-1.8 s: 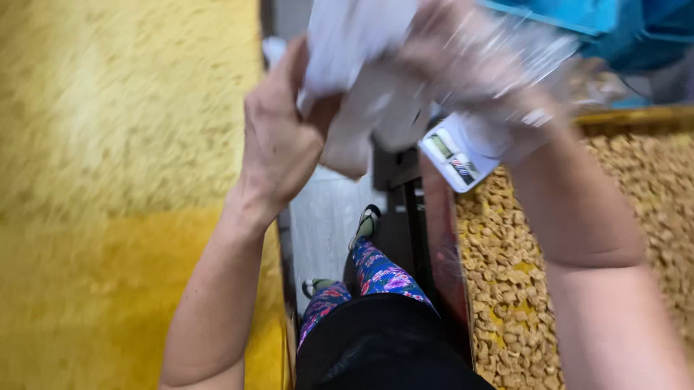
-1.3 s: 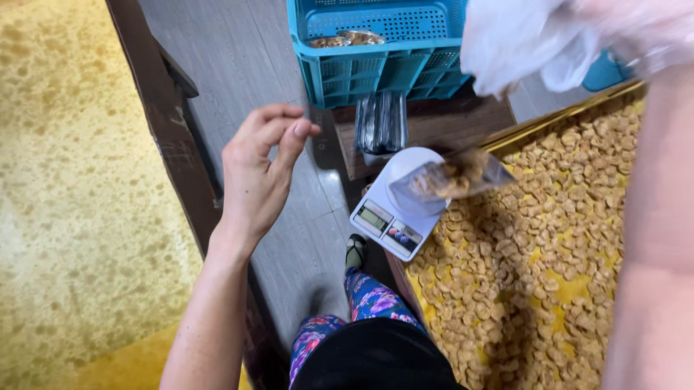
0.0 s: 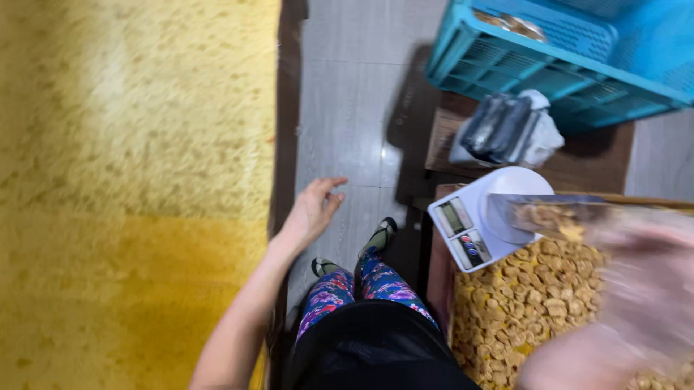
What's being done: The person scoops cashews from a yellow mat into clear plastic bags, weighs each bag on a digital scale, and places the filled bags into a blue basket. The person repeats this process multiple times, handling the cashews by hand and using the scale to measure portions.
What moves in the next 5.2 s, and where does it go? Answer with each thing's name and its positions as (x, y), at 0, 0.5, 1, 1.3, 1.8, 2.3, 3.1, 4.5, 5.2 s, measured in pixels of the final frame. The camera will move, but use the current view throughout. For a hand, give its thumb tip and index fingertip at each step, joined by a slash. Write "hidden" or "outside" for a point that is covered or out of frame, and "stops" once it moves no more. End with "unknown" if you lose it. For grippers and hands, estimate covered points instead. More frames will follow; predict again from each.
single cashew piece: (270, 138) (270, 138) (264, 96) (260, 66) (251, 1) outside outside hidden hidden
left hand: (339, 197)/(341, 180) (209, 312)/(203, 301) (201, 245)/(196, 236) (198, 165)/(195, 158) outside outside outside outside outside

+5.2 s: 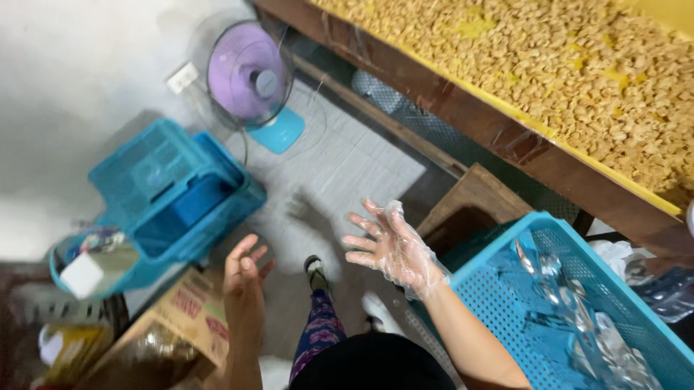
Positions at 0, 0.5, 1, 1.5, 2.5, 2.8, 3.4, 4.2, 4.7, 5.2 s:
pile of cashews: (553, 70) (553, 70) (553, 70) (472, 61) (444, 22) (439, 25) (475, 29) (505, 64) (485, 48) (524, 116)
left hand: (245, 259)/(252, 239) (274, 60)/(289, 77) outside outside outside (307, 3)/(289, 7) outside outside outside outside
right hand: (396, 209)/(364, 204) (443, 111)/(426, 107) outside/(465, 3) (405, 5)/(415, 11) outside outside outside outside outside (444, 32)/(451, 27)

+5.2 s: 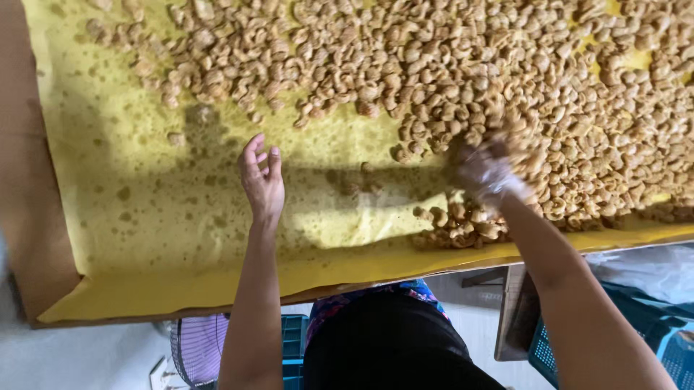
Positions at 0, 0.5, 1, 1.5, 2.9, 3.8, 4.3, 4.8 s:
pile of cashews: (510, 97) (461, 61) (392, 37) (400, 5) (351, 9) (418, 24) (516, 81) (543, 99)
left hand: (274, 152)/(260, 139) (201, 165)/(193, 154) (164, 156)/(155, 144) (151, 98)/(140, 82) (156, 103)/(144, 93) (175, 105)/(167, 91) (216, 109)/(208, 95) (255, 105)/(250, 90)
right hand: (459, 177)/(454, 153) (261, 179)/(249, 149) (273, 50)/(246, 42) (259, 42)/(251, 15) outside (203, 27)/(177, 15) (399, 66)/(405, 46) (295, 122)/(295, 109)

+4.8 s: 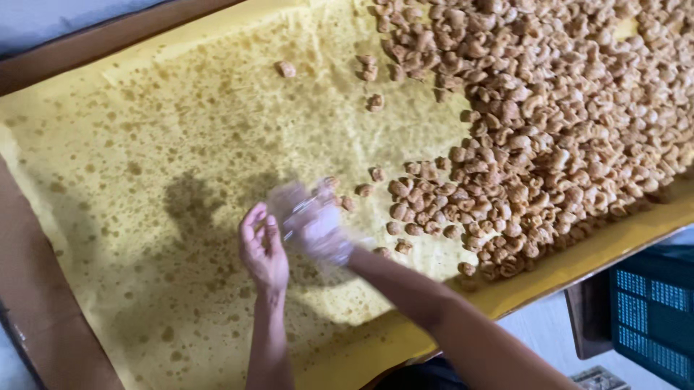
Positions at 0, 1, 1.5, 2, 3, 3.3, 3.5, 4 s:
pile of cashews: (553, 119) (550, 76) (605, 127) (616, 142) (598, 98) (565, 69) (561, 61) (591, 61)
left hand: (269, 221)/(260, 207) (467, 122)/(456, 110) (403, 165)/(394, 155) (373, 200)/(363, 190) (474, 156)/(463, 144) (514, 132)/(505, 119) (536, 122)/(528, 109) (540, 115)/(530, 103)
right hand: (308, 209)/(304, 197) (690, 92)/(682, 52) (407, 241)/(390, 229) (486, 184)/(489, 173) (582, 224)/(550, 205) (666, 148)/(644, 121) outside/(684, 62) (536, 141)/(552, 131)

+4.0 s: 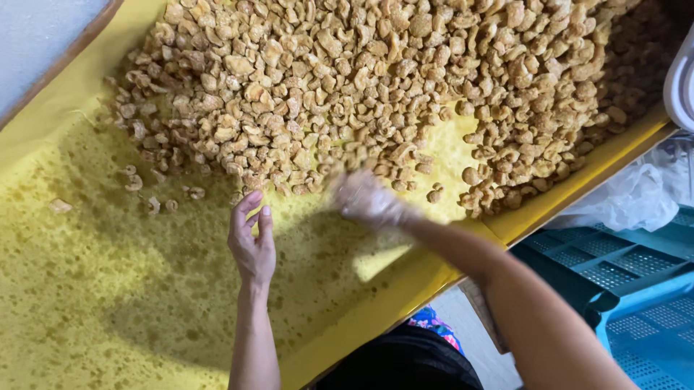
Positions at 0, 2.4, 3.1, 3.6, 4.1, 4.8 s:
pile of cashews: (369, 87) (247, 96) (317, 50) (471, 28) (449, 32) (515, 41)
left hand: (265, 208)/(258, 194) (128, 249)/(125, 238) (116, 214)/(109, 205) (201, 123)/(193, 109) (214, 141)/(207, 128) (256, 131)/(248, 116)
right hand: (340, 188)/(341, 181) (171, 56)/(152, 65) (157, 85)/(144, 73) outside (290, 79)/(277, 54) (423, 41)/(391, 11)

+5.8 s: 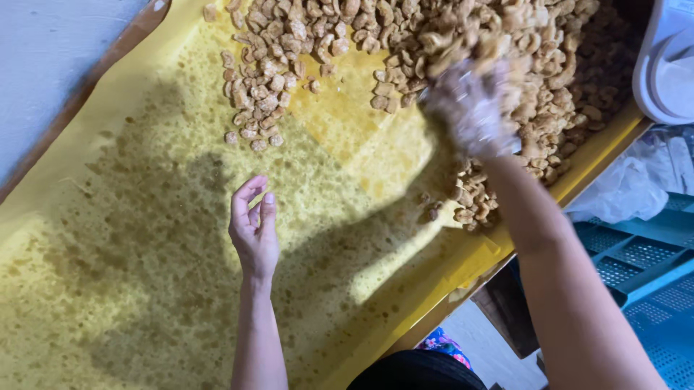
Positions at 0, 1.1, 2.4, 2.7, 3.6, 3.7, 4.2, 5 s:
pile of cashews: (477, 65) hidden (497, 84) (482, 77) (474, 87) (474, 87) (474, 87) hidden
left hand: (268, 197)/(259, 180) (243, 191)/(234, 178) (336, 224)/(329, 206) (344, 234)/(341, 222) outside outside outside outside

